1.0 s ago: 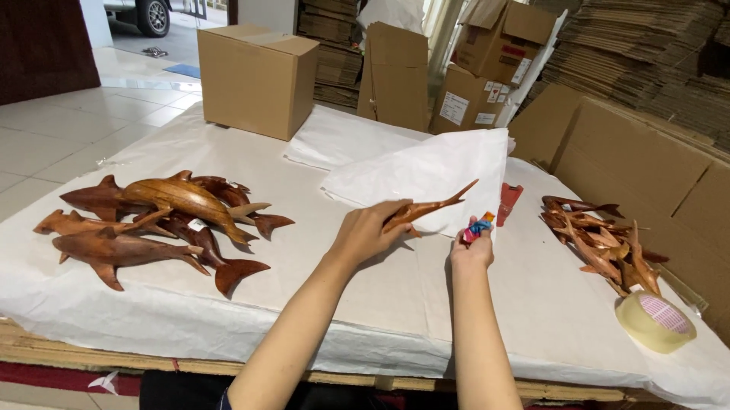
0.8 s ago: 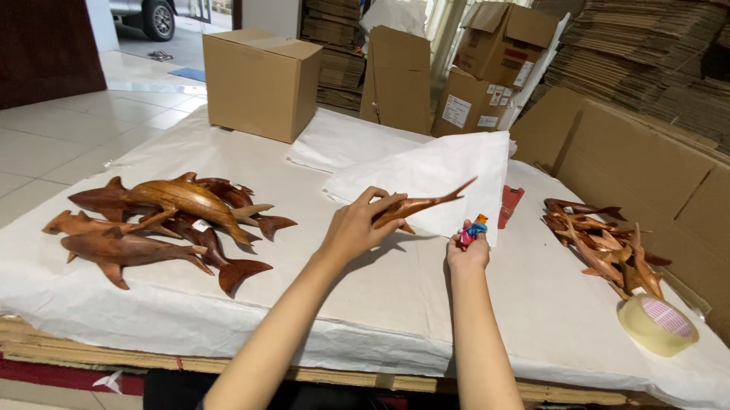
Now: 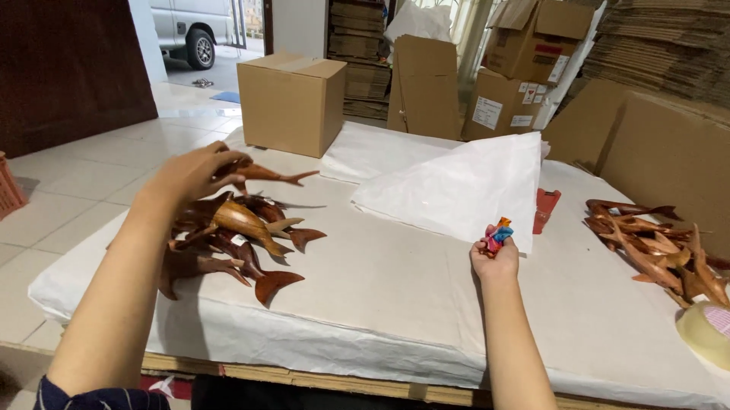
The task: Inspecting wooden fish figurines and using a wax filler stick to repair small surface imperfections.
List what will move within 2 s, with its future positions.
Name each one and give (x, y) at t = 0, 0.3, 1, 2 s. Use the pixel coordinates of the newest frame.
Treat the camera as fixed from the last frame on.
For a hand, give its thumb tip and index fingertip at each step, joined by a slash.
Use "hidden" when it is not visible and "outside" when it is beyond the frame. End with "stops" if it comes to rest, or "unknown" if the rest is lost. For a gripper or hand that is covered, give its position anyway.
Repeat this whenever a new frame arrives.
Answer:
reddish-brown wooden fish figurine: (248, 172) (246, 184) (255, 194) (253, 195)
left hand: (247, 178)/(246, 160) (245, 193)/(241, 172) (238, 196)/(255, 183) (241, 184)/(251, 186)

